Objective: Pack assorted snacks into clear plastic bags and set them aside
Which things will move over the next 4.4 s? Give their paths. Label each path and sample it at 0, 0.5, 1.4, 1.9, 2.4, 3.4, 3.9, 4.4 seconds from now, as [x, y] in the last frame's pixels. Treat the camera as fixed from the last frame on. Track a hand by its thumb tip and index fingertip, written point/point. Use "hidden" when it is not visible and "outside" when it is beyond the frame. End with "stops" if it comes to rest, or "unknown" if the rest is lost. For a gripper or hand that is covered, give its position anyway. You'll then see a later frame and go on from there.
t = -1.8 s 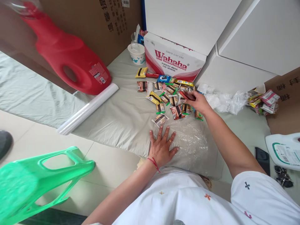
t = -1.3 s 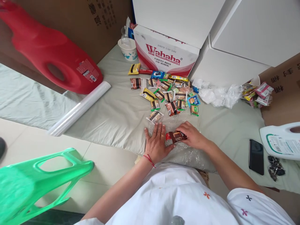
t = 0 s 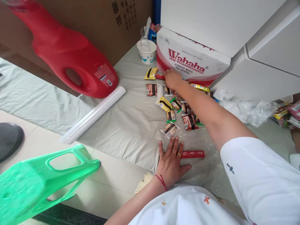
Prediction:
red snack stick: [162, 77] [186, 99] [191, 150] stops
white-backed snack bar: [160, 92] [160, 92] [160, 90] [188, 100] [190, 157] [196, 160] stops
left hand: [191, 166]/[183, 143] [191, 166]/[182, 142] [190, 167]/[187, 146] [190, 166]/[186, 146] [190, 167]/[179, 142] [184, 167]/[190, 162] [180, 166]/[191, 162] [173, 172]/[179, 170]
right hand: [164, 78]/[164, 76] [190, 109]/[189, 101] [152, 89]/[162, 89] [185, 106]/[185, 98] [192, 164]/[188, 152] [184, 136]/[183, 135] [180, 137]/[182, 138] [184, 171]/[184, 172]

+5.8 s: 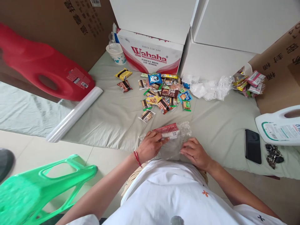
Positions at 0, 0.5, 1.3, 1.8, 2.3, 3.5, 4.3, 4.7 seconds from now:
red snack stick: [166, 128] [160, 129] [160, 128] [169, 126] [169, 126] hidden [164, 130] [164, 130]
white-backed snack bar: [169, 134] [163, 135] [161, 136] [170, 132] [171, 133] hidden [161, 138] [162, 137]
clear plastic wrap sheet: [171, 136] [162, 136] [155, 136] [168, 131] [171, 130] [168, 132] [160, 136] [162, 134]
left hand: [162, 142]/[170, 139] [154, 140]/[164, 137] [131, 132]/[127, 129] [166, 137]/[169, 128] [166, 139]/[168, 130] [167, 140]/[170, 131] [148, 143]/[146, 143] [161, 133]/[156, 136]
right hand: [182, 151]/[180, 152] [167, 122]/[167, 123] [168, 122]/[169, 123] [179, 119]/[178, 121] [183, 124]/[187, 126] [168, 139]/[166, 129] [165, 144]/[162, 132] [165, 139]/[160, 132]

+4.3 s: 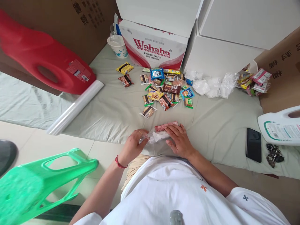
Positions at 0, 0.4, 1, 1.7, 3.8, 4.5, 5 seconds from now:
white-backed snack bar: [163, 134] [164, 134] hidden hidden [170, 125] [168, 130] [223, 123]
clear plastic wrap sheet: [162, 132] [165, 130] [171, 128] [172, 127] [170, 125] [168, 130] [223, 123]
left hand: [149, 138]/[147, 139] [163, 129]/[158, 132] [167, 129]/[167, 129] [168, 135]/[173, 124] [151, 114]/[163, 124] [166, 116]/[163, 114] [147, 128]/[146, 125]
right hand: [166, 140]/[164, 129] [167, 136]/[162, 129] [170, 135]/[173, 120] [179, 138]/[171, 125] [174, 128]/[170, 127] [170, 135]/[169, 131] [225, 125]/[226, 127]

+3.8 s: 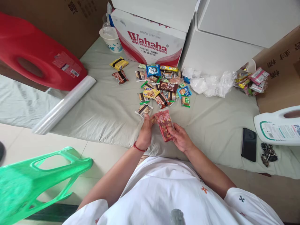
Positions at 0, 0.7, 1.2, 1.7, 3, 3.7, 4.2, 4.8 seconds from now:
white-backed snack bar: [165, 125] [163, 131] [219, 124] [256, 74] stops
clear plastic wrap sheet: [165, 125] [163, 131] [219, 124] [256, 74] stops
clear plastic wrap sheet: hidden hidden hidden hidden [170, 121] [165, 126] [167, 122] [168, 118]
left hand: [146, 113]/[158, 124] [161, 115]/[159, 113] [142, 128]/[141, 124] [144, 129]/[146, 128] [169, 122]/[169, 129] [164, 127]/[166, 131] [157, 123]/[156, 127] [172, 125]/[169, 130]
right hand: [169, 128]/[166, 126] [165, 135]/[165, 131] [221, 125]/[222, 127] [251, 87]/[251, 93] [176, 124]/[176, 127] [169, 126]/[169, 128] [178, 124]/[179, 125] [176, 133]/[174, 129]

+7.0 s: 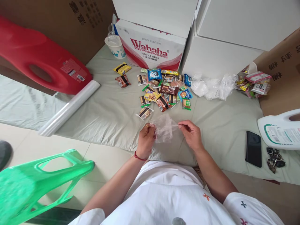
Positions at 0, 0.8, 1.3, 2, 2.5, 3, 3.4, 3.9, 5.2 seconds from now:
clear plastic wrap sheet: [164, 129] [168, 136] [167, 130] [160, 126] [172, 132] [166, 135] [164, 135] [173, 138] [176, 139]
left hand: [156, 124]/[154, 131] [153, 120]/[149, 127] [152, 114]/[148, 119] [168, 141]/[163, 142] [148, 137]/[146, 145] [149, 146]/[146, 153] [135, 140]/[124, 130] [149, 118]/[146, 128] [165, 114]/[161, 111]
right hand: [179, 125]/[178, 125] [190, 141]/[183, 136] [194, 143]/[187, 133] [169, 137]/[169, 139] [198, 137]/[199, 140] [178, 119]/[178, 118] [174, 119]/[175, 123] [193, 121]/[193, 124] [158, 141]/[153, 134]

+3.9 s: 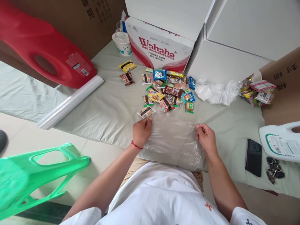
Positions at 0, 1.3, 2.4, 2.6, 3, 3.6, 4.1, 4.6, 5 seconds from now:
clear plastic wrap sheet: [173, 141] [177, 141] [179, 134] [181, 134] [178, 138] stops
yellow snack stick: [175, 74] [175, 74] [175, 74] [175, 74] [175, 74] [182, 74] [172, 127] stops
pale green snack stick: [150, 70] [150, 70] [150, 70] [150, 70] [150, 70] [150, 70] [150, 70] [147, 71] [170, 53]
clear cracker packet with dark stripe: [146, 112] [147, 113] [136, 112] stops
left hand: [151, 118]/[148, 128] [168, 116]/[163, 112] [167, 120]/[168, 118] [166, 119]/[168, 116] [168, 131]/[166, 118] [170, 135]/[166, 118] [170, 138]/[165, 117] stops
right hand: [196, 125]/[195, 128] [158, 142]/[154, 135] [154, 153]/[145, 149] [149, 162]/[140, 157] [179, 96]/[173, 94] [181, 80]/[185, 81] [171, 126]/[171, 122] [148, 72]/[151, 71] [165, 48]/[166, 52]

